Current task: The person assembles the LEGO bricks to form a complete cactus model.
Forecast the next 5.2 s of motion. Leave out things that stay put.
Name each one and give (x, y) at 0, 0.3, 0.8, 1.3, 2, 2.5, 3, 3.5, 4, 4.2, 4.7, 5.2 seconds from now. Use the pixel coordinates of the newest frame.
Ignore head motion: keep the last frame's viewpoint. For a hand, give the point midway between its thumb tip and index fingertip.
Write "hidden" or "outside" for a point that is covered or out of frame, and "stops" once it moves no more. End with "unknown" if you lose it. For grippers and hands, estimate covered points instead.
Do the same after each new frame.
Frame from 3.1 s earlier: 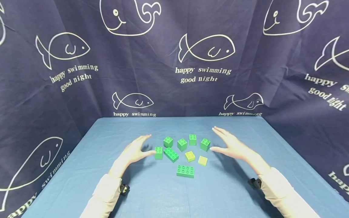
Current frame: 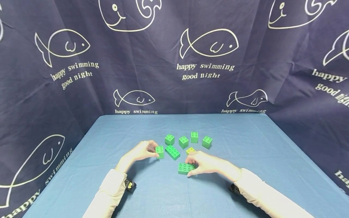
green square brick: (160, 153) (160, 153) (162, 155) (166, 156) (171, 157) (177, 157) (181, 158) (185, 160) stops
long green brick: (187, 169) (188, 169) (190, 164) (193, 159) (198, 153) (200, 150) (202, 150) (203, 151) (201, 151) (200, 152) (196, 152) (192, 153)
left hand: (161, 153) (161, 153) (163, 155) (167, 156) (173, 157) (178, 157) (183, 157) (187, 159) stops
right hand: (191, 172) (191, 170) (193, 165) (196, 159) (202, 154) (204, 152) (205, 151) (206, 152) (205, 152) (203, 153) (199, 153) (196, 154)

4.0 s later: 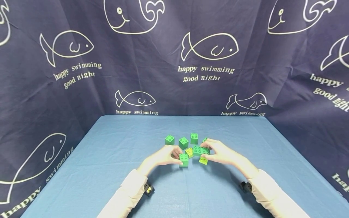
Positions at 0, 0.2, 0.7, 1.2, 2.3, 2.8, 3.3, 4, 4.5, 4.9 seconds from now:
long green brick: (201, 151) (200, 152) (196, 153) (192, 154) (188, 156) stops
right hand: (204, 153) (203, 153) (199, 153) (195, 155) (190, 156) stops

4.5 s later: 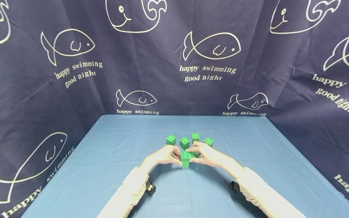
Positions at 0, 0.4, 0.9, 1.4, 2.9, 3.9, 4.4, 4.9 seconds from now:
left hand: (184, 162) (185, 162) (184, 162) (184, 155) (196, 150) (192, 151) (192, 153) (192, 150)
right hand: (191, 157) (192, 158) (192, 158) (192, 157) (198, 160) stops

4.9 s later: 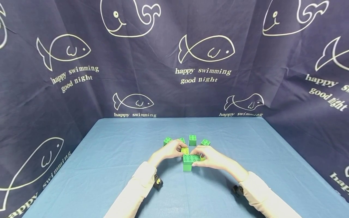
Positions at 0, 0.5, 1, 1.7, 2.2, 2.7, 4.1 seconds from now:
green square brick: (187, 168) (187, 167) (185, 166) (183, 164) stops
long green brick: (191, 159) (191, 159) (189, 157) (187, 155) stops
lime square brick: (185, 151) (184, 150) (182, 147) (179, 145) (180, 145) (181, 147) (182, 149)
left hand: (189, 151) (188, 150) (186, 147) (182, 145) (184, 145) (185, 148) (185, 150)
right hand: (195, 161) (195, 161) (193, 159) (192, 157) (191, 156) stops

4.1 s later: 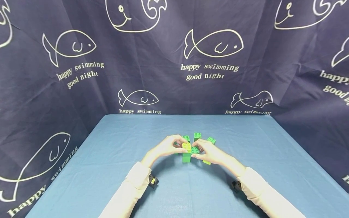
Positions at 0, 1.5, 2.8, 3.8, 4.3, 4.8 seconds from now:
left hand: (190, 148) (190, 149) (185, 146) (177, 143) (177, 147) (175, 149)

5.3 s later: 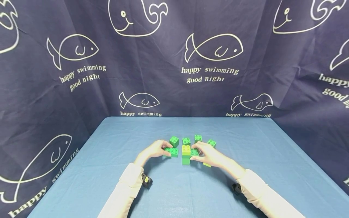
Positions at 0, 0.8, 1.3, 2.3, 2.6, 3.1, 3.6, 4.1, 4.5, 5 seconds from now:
long green brick: (171, 153) (171, 151) (172, 147) (175, 141) (178, 142) (180, 144) (182, 145) stops
left hand: (175, 152) (175, 150) (177, 146) (179, 140) (182, 141) (184, 143) (186, 144) stops

